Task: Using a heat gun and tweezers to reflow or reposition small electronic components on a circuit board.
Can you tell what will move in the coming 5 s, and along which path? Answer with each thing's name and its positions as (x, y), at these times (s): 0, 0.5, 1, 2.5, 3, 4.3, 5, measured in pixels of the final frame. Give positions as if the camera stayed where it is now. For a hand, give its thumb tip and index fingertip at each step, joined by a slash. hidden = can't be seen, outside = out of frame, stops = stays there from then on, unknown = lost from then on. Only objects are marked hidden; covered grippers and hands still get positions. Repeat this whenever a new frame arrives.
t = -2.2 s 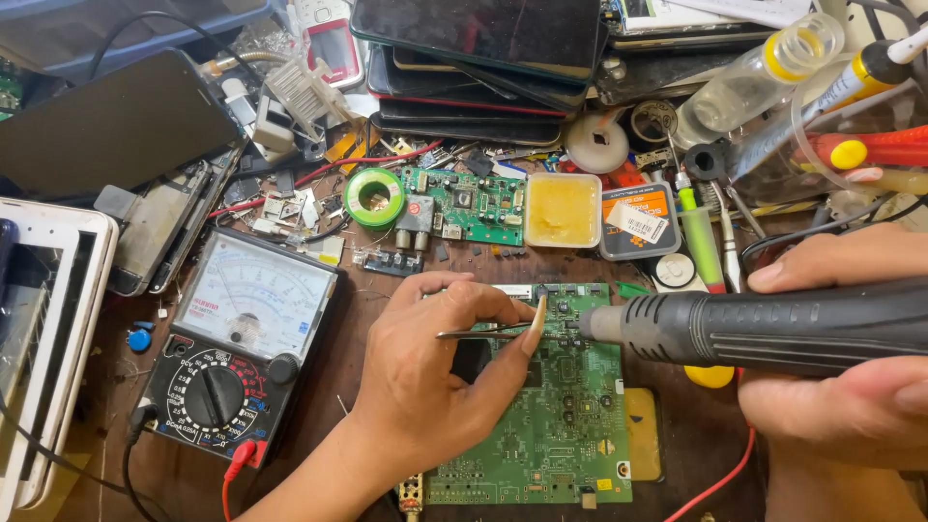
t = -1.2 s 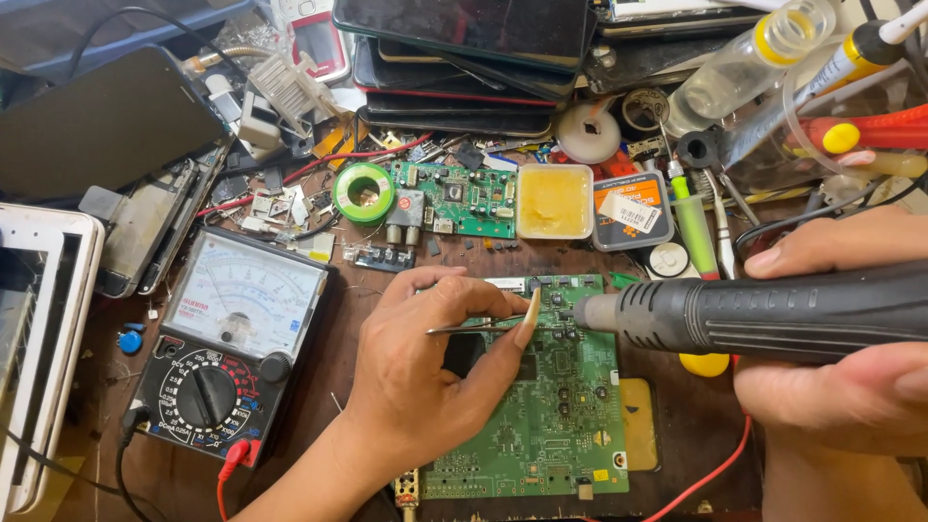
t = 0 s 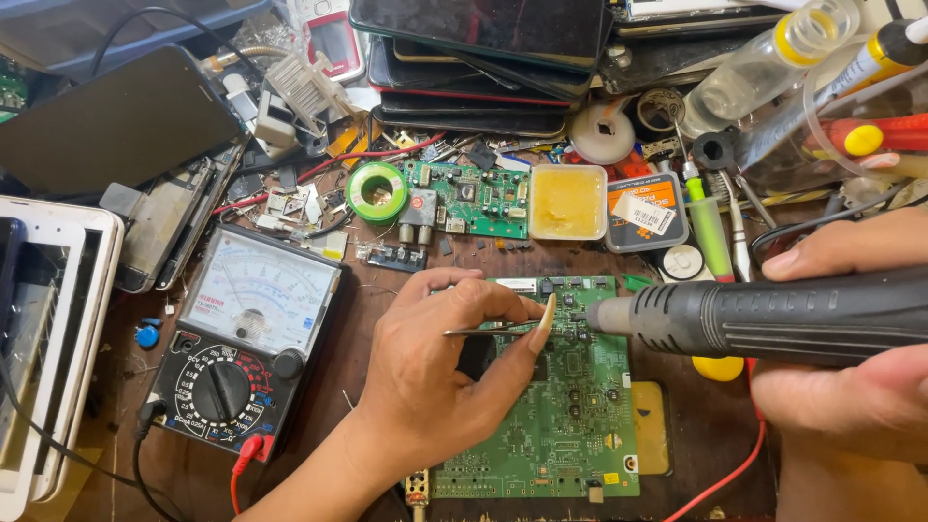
black heat gun: (819, 319) (819, 319) (815, 322) (819, 324) (819, 322) (892, 304) (896, 305)
right hand: (910, 329)/(823, 296) (890, 307)/(825, 294) (927, 326)/(807, 296) (925, 349)/(803, 282) outside/(804, 283) outside/(799, 335) outside/(809, 289)

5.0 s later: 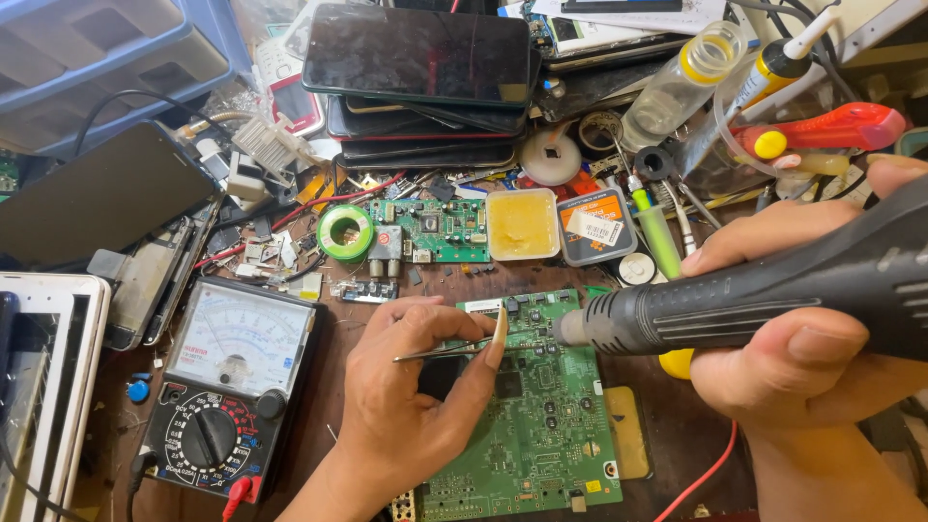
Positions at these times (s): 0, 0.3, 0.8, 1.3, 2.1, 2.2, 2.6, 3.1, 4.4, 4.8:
black heat gun: (790, 294) (790, 295) (785, 290) (779, 294) (768, 293) (764, 299) (760, 306) (757, 298) (761, 299) (773, 297)
metal tweezers: (445, 352) (448, 353) (448, 356) (452, 357) (454, 355) (454, 356) (449, 353) (452, 354) (440, 349) (421, 347)
left hand: (495, 347)/(476, 334) (496, 347)/(479, 335) (499, 349)/(482, 338) (499, 349)/(484, 341) (499, 348)/(485, 339) (499, 347)/(486, 340) (494, 347)/(481, 339) (496, 349)/(481, 337) (487, 342)/(471, 331) (475, 329)/(455, 324)
right hand: (815, 295)/(730, 286) (812, 291)/(729, 328) (815, 293)/(733, 307) (817, 291)/(721, 309) (806, 309)/(780, 293) (803, 300)/(740, 298) (802, 323)/(769, 295) (800, 306)/(749, 302) (818, 300)/(736, 304) (808, 291)/(739, 311)

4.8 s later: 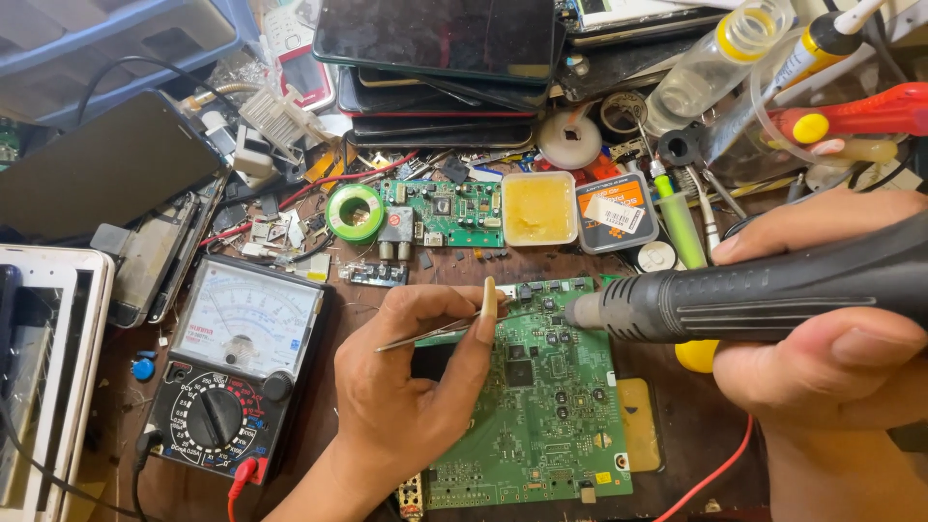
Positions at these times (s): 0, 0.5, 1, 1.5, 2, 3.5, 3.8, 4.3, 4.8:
black heat gun: (812, 291) (834, 287) (883, 278) (882, 261) (858, 234) (823, 262) (819, 259) (818, 267) (812, 268)
metal tweezers: (432, 334) (432, 344) (437, 350) (451, 348) (455, 345) (469, 349) stops
left hand: (488, 317)/(467, 311) (488, 329)/(464, 321) (491, 334)/(470, 322) (493, 342)/(476, 327) (500, 338)/(483, 324) (508, 341)/(498, 332) stops
right hand: (858, 285)/(770, 305) (844, 289)/(742, 297) (867, 300)/(878, 244) (823, 275)/(796, 229) (810, 245)/(763, 264) (744, 291)/(715, 257) (748, 291)/(707, 258) (765, 293)/(722, 275) (725, 300)/(705, 264)

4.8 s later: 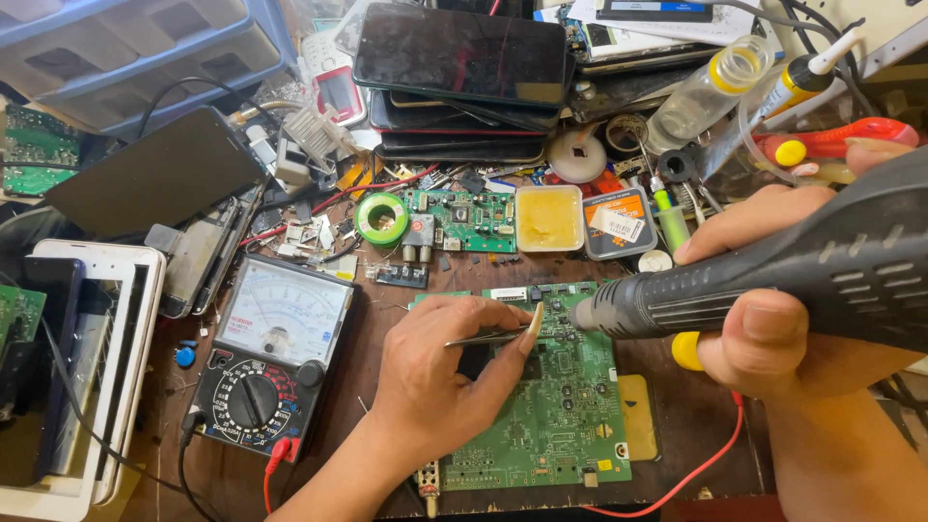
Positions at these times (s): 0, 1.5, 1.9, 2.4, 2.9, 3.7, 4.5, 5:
black heat gun: (783, 271) (781, 271) (792, 268) (795, 269) (806, 259) (830, 256) (816, 264) (823, 264)
metal tweezers: (490, 339) (475, 336) (485, 337) (477, 339) (453, 331) (486, 316) (493, 324) (499, 328)
left hand: (528, 332)/(516, 326) (518, 327)/(507, 321) (524, 333)/(512, 326) (521, 330)/(510, 320) (497, 320)/(493, 308) (514, 317)/(504, 310) (525, 319)/(513, 317) (530, 318)/(520, 322)
right hand: (711, 296)/(696, 268) (707, 296)/(700, 273) (733, 288)/(711, 271) (746, 282)/(697, 266) (727, 282)/(709, 270) (802, 255)/(721, 245) (767, 286)/(728, 274) (761, 290)/(732, 276)

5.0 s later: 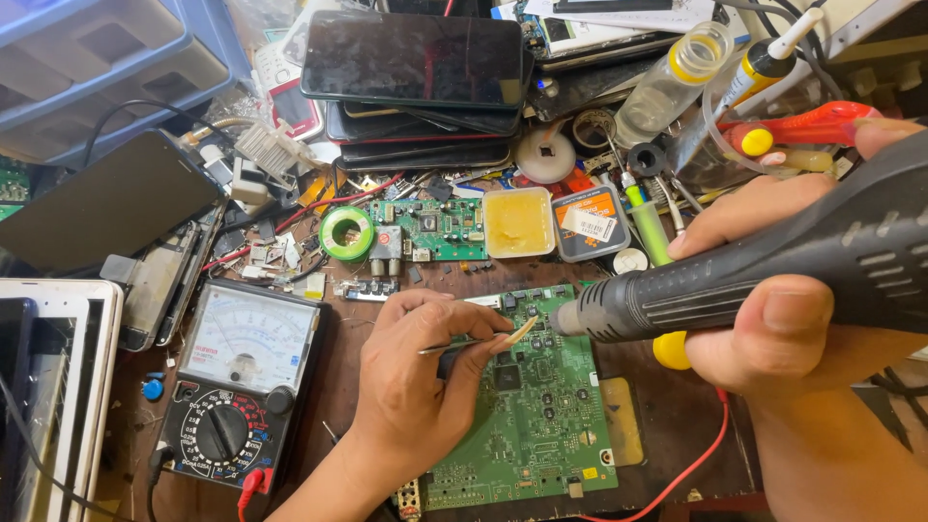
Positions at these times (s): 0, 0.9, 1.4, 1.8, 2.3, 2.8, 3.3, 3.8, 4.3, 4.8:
left hand: (498, 332)/(487, 337) (503, 333)/(491, 335) (502, 331)/(493, 333) (502, 331)/(492, 332) (503, 333)/(490, 335) (491, 328)/(475, 320) (499, 328)/(486, 326) stops
right hand: (727, 295)/(701, 279) (712, 298)/(689, 263) (719, 296)/(686, 257) (717, 293)/(690, 263) (748, 278)/(697, 266) (757, 273)/(701, 273) (759, 275)/(695, 272) (753, 265)/(699, 275) (771, 278)/(699, 267) (761, 276)/(700, 276)

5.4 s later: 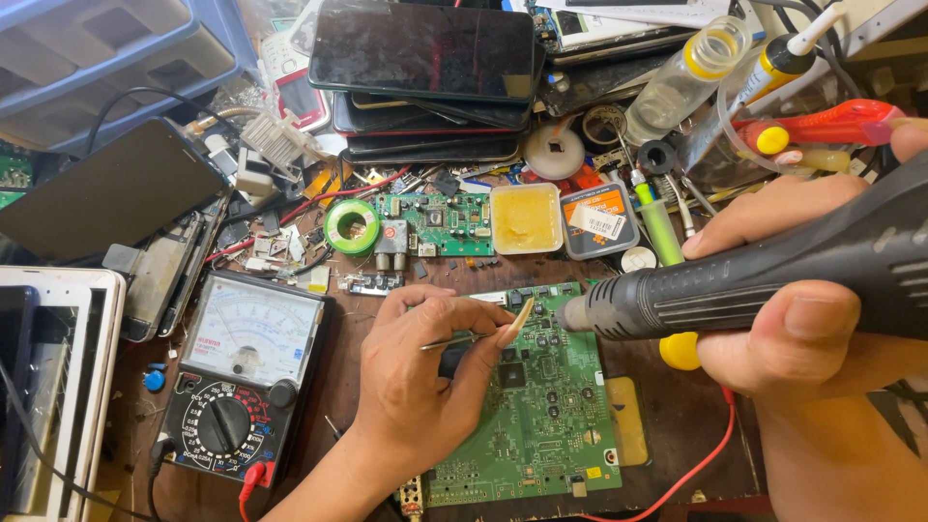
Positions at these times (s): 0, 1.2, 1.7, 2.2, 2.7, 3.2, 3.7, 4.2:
right hand: (794, 276)/(716, 275) (794, 280)/(714, 269) (796, 275)/(716, 275) (798, 261)/(714, 252) (800, 274)/(717, 267) stops

